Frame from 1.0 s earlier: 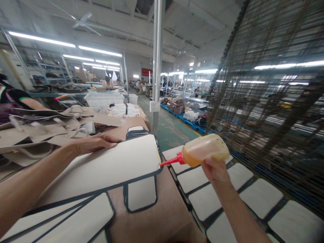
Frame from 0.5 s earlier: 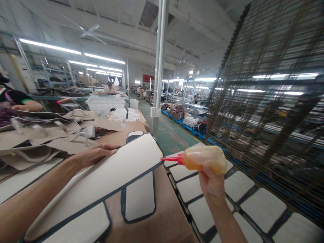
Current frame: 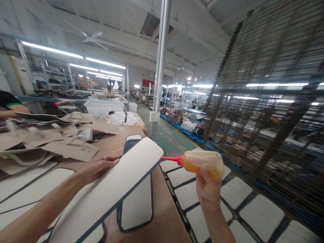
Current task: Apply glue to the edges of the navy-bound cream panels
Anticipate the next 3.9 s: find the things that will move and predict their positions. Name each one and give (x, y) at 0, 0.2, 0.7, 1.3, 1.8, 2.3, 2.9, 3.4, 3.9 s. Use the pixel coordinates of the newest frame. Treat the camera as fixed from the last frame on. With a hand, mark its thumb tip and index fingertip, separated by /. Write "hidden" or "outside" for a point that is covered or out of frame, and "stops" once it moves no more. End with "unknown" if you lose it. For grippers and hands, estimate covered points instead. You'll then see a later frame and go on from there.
long navy-bound cream panel: (115, 184) (118, 185) (123, 184) (127, 183) (130, 182) (133, 179) (134, 171) (131, 166) (132, 169)
glue squeeze bottle with red nozzle: (201, 163) (200, 162) (196, 163) (193, 166) (191, 171) (191, 174) (184, 181) (176, 195) (183, 177)
left hand: (122, 162)/(129, 157) (122, 163)/(129, 157) (125, 164)/(131, 159) (128, 162)/(132, 157) (131, 158)/(135, 154) (132, 155)/(135, 153) (131, 152)/(134, 151) (128, 147)/(129, 147) (128, 150)/(130, 149)
right hand: (201, 166)/(208, 157) (200, 165)/(207, 157) (197, 166)/(204, 157) (194, 169)/(199, 160) (191, 173)/(195, 165) (191, 177)/(195, 168) (185, 185)/(187, 174) (180, 197)/(182, 183) (183, 179)/(188, 169)

